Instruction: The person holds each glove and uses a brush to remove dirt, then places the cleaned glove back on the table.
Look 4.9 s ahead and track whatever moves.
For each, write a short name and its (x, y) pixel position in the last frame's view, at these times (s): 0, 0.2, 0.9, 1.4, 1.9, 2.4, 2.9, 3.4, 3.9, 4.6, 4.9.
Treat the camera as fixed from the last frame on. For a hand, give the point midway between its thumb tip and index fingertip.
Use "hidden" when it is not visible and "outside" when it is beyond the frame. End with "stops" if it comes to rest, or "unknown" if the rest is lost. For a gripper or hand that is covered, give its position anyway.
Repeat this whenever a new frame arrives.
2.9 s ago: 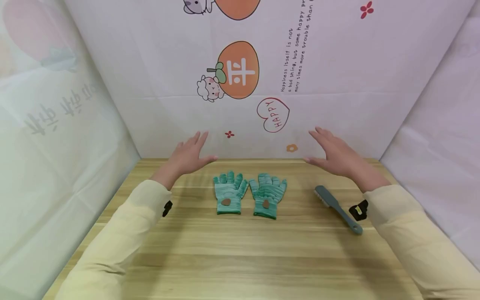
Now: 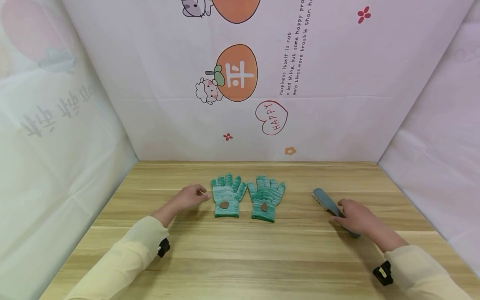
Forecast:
gray-blue cleaning brush: (335, 211) (335, 211) (335, 211) (335, 211) (335, 211) (335, 210) (335, 211) (337, 211) (337, 210) (334, 203) (334, 199)
left hand: (212, 193) (214, 194) (218, 199) (221, 198) (222, 199) (220, 197) (219, 192) stops

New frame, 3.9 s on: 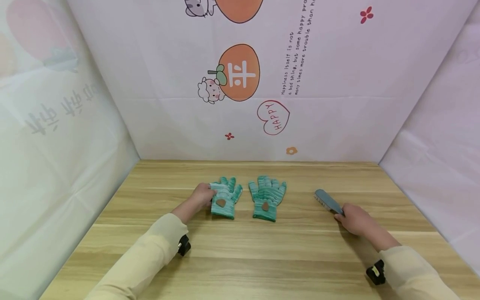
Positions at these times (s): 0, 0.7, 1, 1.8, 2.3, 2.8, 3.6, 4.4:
green knit glove: (225, 197) (224, 197) (223, 196) (224, 195) (228, 194) (235, 196) (240, 198) (241, 203)
gray-blue cleaning brush: (338, 210) (336, 203) (335, 199) (324, 197) (309, 195) (294, 194) (271, 193) (260, 200)
left hand: (218, 192) (220, 189) (219, 190) (220, 188) (224, 189) (231, 188) (239, 188) (240, 190)
right hand: (344, 217) (342, 209) (339, 204) (327, 200) (312, 198) (297, 198) (276, 201) (264, 204)

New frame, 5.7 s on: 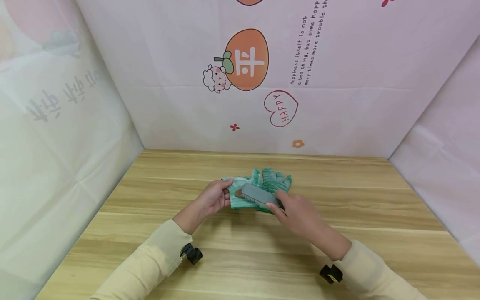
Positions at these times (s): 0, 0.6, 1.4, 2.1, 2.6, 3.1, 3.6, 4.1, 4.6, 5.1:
green knit glove: (241, 193) (243, 198) (240, 196) (241, 195) (242, 200) (241, 197) (240, 196) (244, 202) (243, 201) (243, 198)
gray-blue cleaning brush: (271, 200) (264, 197) (269, 200) (271, 198) (264, 198) (269, 197) (275, 196) (262, 197) (267, 199) (275, 198)
right hand: (277, 207) (269, 202) (274, 207) (276, 204) (270, 203) (273, 203) (278, 203) (268, 203) (272, 206) (279, 205)

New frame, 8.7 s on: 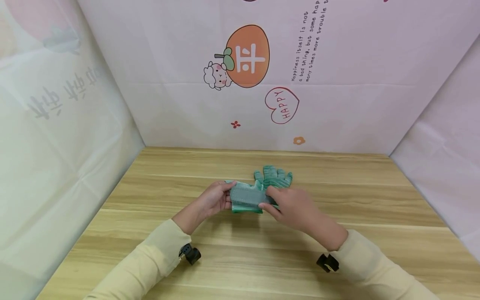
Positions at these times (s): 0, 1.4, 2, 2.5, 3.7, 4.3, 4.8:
gray-blue cleaning brush: (264, 198) (274, 196) (266, 201) (273, 199) (268, 200) (275, 200) (279, 199)
right hand: (271, 204) (280, 203) (271, 207) (277, 204) (273, 205) (280, 206) (284, 206)

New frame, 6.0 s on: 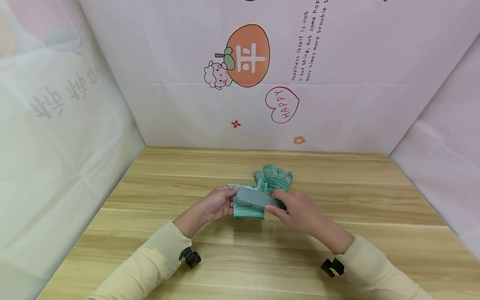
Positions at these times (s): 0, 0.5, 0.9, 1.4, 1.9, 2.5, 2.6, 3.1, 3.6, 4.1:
green knit glove: (247, 205) (244, 204) (247, 206) (247, 207) (244, 204) (242, 201) (243, 202) (245, 206) (241, 200) (238, 197)
left hand: (246, 190) (244, 189) (245, 193) (245, 193) (243, 190) (241, 189) (242, 190) (244, 191) (239, 187) (237, 186)
right hand: (274, 206) (277, 208) (272, 206) (271, 208) (274, 206) (282, 208) (280, 208) (273, 206) (277, 207) (284, 210)

